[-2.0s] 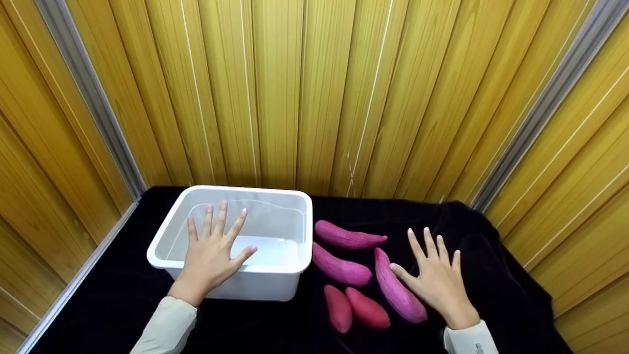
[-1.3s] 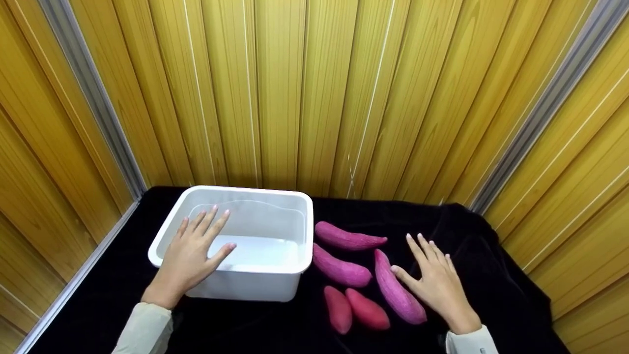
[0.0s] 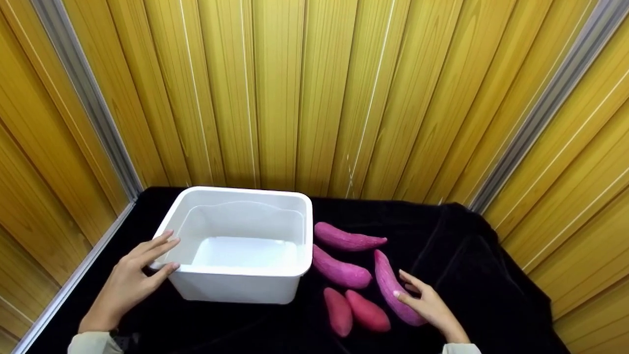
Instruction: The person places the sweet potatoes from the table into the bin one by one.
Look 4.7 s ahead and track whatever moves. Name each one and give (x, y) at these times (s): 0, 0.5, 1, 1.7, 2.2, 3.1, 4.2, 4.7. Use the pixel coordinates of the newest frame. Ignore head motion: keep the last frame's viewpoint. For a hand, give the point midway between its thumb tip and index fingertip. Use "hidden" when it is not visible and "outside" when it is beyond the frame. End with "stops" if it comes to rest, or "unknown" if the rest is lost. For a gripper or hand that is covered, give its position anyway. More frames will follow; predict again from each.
left hand: (183, 258) (189, 265) (191, 271) stops

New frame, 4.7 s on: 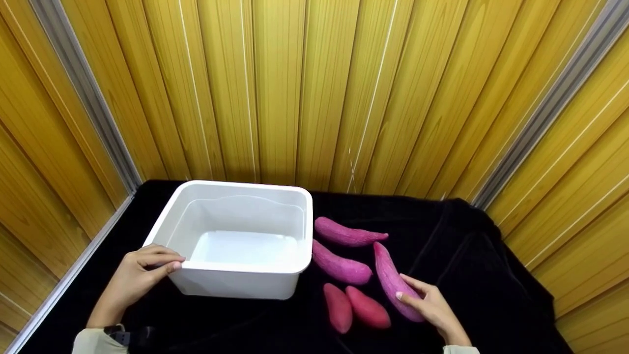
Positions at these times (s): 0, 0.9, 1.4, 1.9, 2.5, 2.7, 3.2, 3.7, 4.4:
long purple sweet potato: (392, 283) (389, 280) (386, 278) (384, 271) (380, 267) (377, 265) (373, 259) (368, 249) (358, 239)
right hand: (404, 287) (401, 283) (398, 282) (397, 276) (394, 272) (392, 270) (388, 263) (382, 254) (372, 243)

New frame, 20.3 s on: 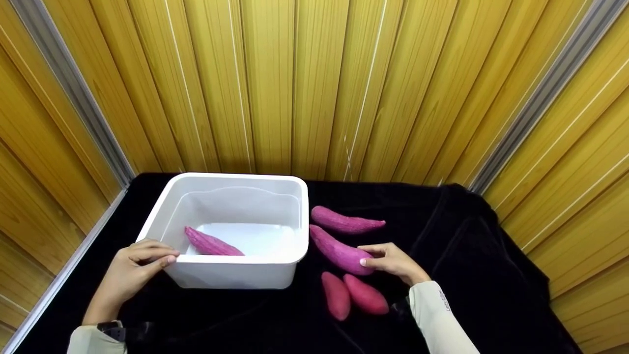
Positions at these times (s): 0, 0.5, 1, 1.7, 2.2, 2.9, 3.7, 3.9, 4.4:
long purple sweet potato: (339, 254) (341, 252) (342, 247) (342, 238) (343, 231) (347, 220) (345, 209) (342, 207) (332, 202)
right hand: (364, 259) (366, 258) (367, 254) (369, 245) (371, 238) (374, 228) (373, 217) (370, 214) (359, 209)

